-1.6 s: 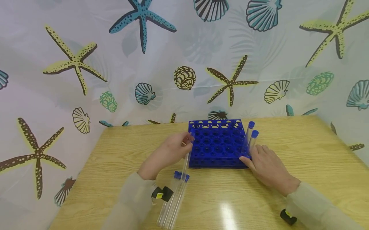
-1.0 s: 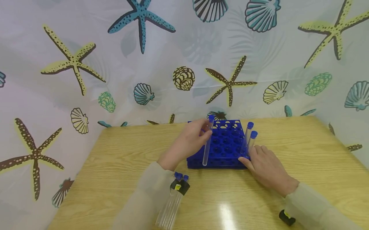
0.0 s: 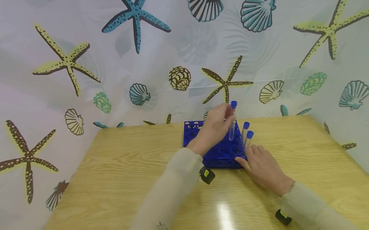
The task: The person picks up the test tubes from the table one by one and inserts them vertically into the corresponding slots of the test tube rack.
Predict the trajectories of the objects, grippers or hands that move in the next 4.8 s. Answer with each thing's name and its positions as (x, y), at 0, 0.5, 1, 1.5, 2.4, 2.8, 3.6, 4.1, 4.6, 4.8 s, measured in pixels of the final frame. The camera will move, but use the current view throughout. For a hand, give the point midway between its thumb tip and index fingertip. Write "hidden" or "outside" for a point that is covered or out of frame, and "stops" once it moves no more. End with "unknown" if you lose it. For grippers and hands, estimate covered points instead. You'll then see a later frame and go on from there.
clear test tube with blue cap: (232, 121) (239, 120) (239, 125) (239, 129) stops
left hand: (233, 115) (239, 115) (240, 119) (239, 122) (237, 120) (226, 118) (204, 132) (188, 148) (178, 159) (175, 163)

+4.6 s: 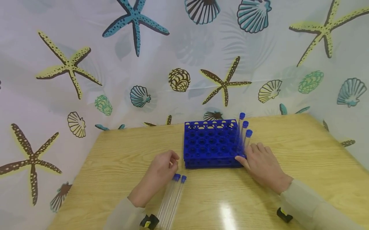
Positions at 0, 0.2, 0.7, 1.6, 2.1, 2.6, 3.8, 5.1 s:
clear test tube with blue cap: (165, 201) (165, 201) (165, 201) (163, 200) (163, 200) (163, 196) (194, 160) (228, 134)
left hand: (178, 159) (176, 163) (171, 177) (170, 184) (170, 185) (169, 179) (197, 146) (228, 129)

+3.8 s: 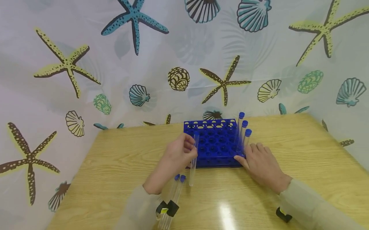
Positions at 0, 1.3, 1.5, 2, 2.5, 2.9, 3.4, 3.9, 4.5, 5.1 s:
clear test tube with blue cap: (194, 160) (228, 134) (230, 135) (231, 136) (232, 141) (232, 146) stops
left hand: (196, 146) (227, 128) (229, 130) (231, 131) (232, 135) (232, 139) (232, 139) (220, 140) (196, 146) (180, 155)

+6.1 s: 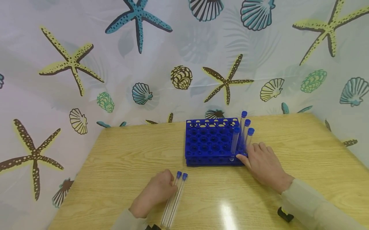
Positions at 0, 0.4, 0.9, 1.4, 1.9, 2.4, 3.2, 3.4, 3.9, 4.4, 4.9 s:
clear test tube with blue cap: (171, 199) (169, 199) (169, 197) (171, 185) (175, 170) (187, 157) (205, 136) (211, 133) (224, 126) (229, 124) (231, 127)
left hand: (176, 180) (175, 182) (175, 181) (175, 169) (177, 156) (188, 145) (206, 126) (211, 124) (223, 118) (227, 117) (230, 122)

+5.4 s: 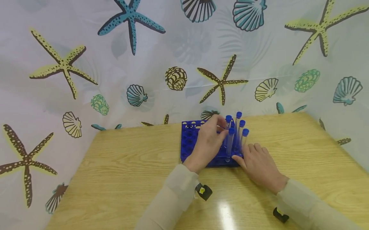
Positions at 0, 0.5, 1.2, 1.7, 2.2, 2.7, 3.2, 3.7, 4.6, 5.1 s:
clear test tube with blue cap: (171, 204) (171, 204) (171, 204) (171, 204) (171, 204) (171, 204) (171, 204) (171, 204) (163, 212) (167, 208)
left hand: (226, 127) (226, 130) (226, 132) (215, 135) (205, 142) (192, 148) (184, 159) (178, 182) (172, 199) (175, 197)

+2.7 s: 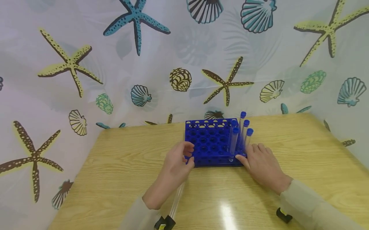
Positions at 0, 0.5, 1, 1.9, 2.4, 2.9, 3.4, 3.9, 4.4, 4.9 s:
clear test tube with blue cap: (176, 203) (176, 203) (176, 203) (171, 208) (174, 206) (180, 198) (187, 176) (198, 160) (208, 148) (214, 137)
left hand: (194, 150) (186, 162) (179, 185) (173, 201) (175, 199) (183, 192) (190, 171) (201, 156) (209, 145) (215, 135)

